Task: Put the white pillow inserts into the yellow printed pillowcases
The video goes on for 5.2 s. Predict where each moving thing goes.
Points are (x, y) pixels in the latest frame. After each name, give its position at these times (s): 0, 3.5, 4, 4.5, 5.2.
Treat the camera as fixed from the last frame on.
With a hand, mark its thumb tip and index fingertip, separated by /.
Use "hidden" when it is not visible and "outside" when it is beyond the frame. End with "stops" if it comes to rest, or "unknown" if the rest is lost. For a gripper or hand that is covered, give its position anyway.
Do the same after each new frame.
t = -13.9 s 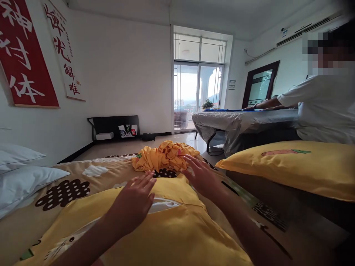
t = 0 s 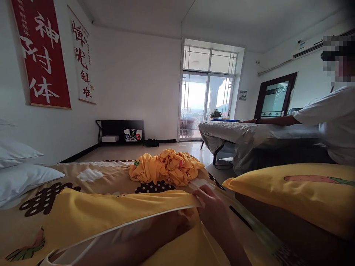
yellow printed pillowcase: (128, 218) (111, 211) (96, 206) (133, 210) (152, 227)
white pillow insert: (94, 244) hidden (130, 243) (121, 243) hidden
right hand: (200, 204)/(191, 199) (189, 171)/(191, 177) (185, 157)/(187, 165) (173, 156)/(170, 159) (177, 144)/(182, 153)

